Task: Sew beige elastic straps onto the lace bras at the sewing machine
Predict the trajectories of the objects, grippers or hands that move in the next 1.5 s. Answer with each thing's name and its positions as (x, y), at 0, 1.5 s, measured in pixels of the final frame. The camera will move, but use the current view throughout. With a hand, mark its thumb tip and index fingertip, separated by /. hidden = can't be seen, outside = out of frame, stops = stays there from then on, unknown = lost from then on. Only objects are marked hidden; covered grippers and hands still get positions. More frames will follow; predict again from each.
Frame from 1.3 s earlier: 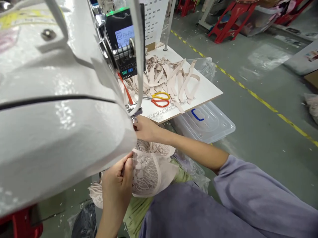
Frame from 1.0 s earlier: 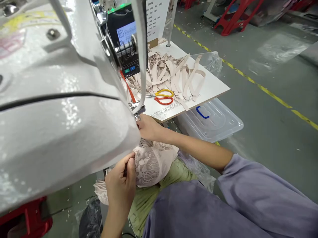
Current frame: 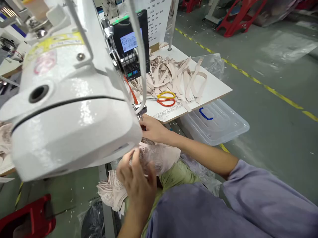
left hand: (147, 162)/(137, 150) (139, 157)/(123, 148)
right hand: (134, 131)/(134, 131) (148, 140)/(148, 136)

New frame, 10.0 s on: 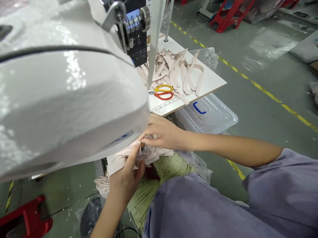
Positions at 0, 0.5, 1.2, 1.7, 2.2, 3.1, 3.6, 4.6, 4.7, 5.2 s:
beige lace bra: (137, 152) (135, 154) (141, 154) (147, 150) (144, 152) (146, 158) (150, 160) (147, 159) (152, 158) (146, 162)
red and yellow scissors: (162, 92) (162, 92) (162, 92) (162, 92) (162, 92) (162, 92) (162, 92) (162, 92) (162, 92) (170, 113)
left hand: (139, 161)/(137, 145) (140, 164)/(137, 148) (141, 157)/(130, 141) (141, 155)/(130, 140) (144, 157)/(132, 141) (165, 169)/(143, 154) (151, 177)/(152, 183) (142, 168)/(143, 179) (140, 167)/(141, 177) (136, 170)/(139, 171)

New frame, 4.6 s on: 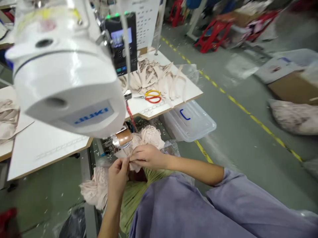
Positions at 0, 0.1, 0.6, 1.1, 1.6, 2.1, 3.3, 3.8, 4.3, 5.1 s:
beige lace bra: (133, 151) (138, 151) (131, 153) (126, 158) (122, 160) (121, 158) (134, 160) (125, 148) (126, 143) (128, 142)
red and yellow scissors: (151, 97) (151, 97) (156, 114) (149, 165) (153, 168) (146, 167) (146, 99) stops
left hand: (128, 158)/(128, 169) (126, 157)/(127, 167) (122, 158)/(125, 161) (122, 161)/(125, 167) (115, 164)/(117, 173) (116, 164)/(119, 173) (134, 172)/(139, 155) (140, 161)/(123, 142) (132, 154)/(122, 138) (130, 151)/(120, 137)
right hand: (134, 158)/(132, 158) (142, 128)/(137, 127) (154, 116)/(156, 114) (147, 169)/(141, 161) (153, 175)/(145, 164) (142, 171)/(136, 163) (141, 145)/(142, 151) (129, 132)/(130, 131) (122, 119)/(122, 120) (123, 118)/(124, 118)

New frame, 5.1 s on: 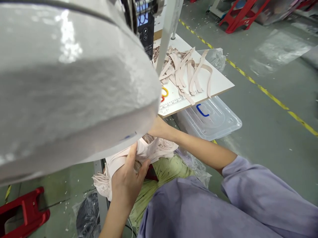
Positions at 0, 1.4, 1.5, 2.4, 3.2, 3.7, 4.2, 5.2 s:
beige lace bra: (142, 151) (142, 150) (141, 150) (139, 148) (175, 176) (155, 149) (142, 156) (170, 139)
beige lace bra: hidden hidden hidden hidden hidden hidden (105, 190) (215, 180)
left hand: (144, 161)/(132, 143) (143, 162)/(133, 147) (142, 162)/(133, 146) (151, 158)/(128, 140) (154, 178)/(143, 167) (136, 166)/(132, 154) (102, 196)/(97, 196) (178, 156)/(181, 157)
right hand: (135, 122)/(136, 122) (142, 122)/(141, 119) (143, 123)/(142, 120) (149, 128)/(148, 124) unknown

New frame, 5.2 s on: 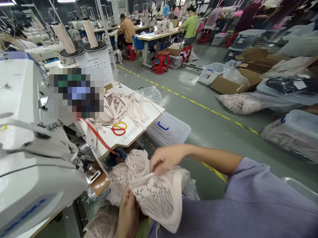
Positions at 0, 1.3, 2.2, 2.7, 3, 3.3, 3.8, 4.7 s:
beige lace bra: (159, 195) (117, 203) (115, 213) (111, 212) (111, 211) (112, 210) (112, 206) (109, 206)
beige elastic strap: hidden (109, 170) (98, 190) hidden hidden hidden hidden hidden
left hand: (135, 185)/(141, 184) (104, 200)/(105, 186) (101, 202)/(104, 190) (95, 194)/(99, 185) (94, 193)/(98, 184) (95, 193)/(98, 184) (95, 198)/(99, 187) (90, 199)/(94, 190)
right hand: (154, 174)/(154, 171) (105, 169)/(109, 170) (94, 168)/(94, 169) (94, 168)/(95, 170) (92, 169)/(93, 170) (91, 169)/(93, 169) (92, 169)/(93, 168) (92, 168)/(92, 167)

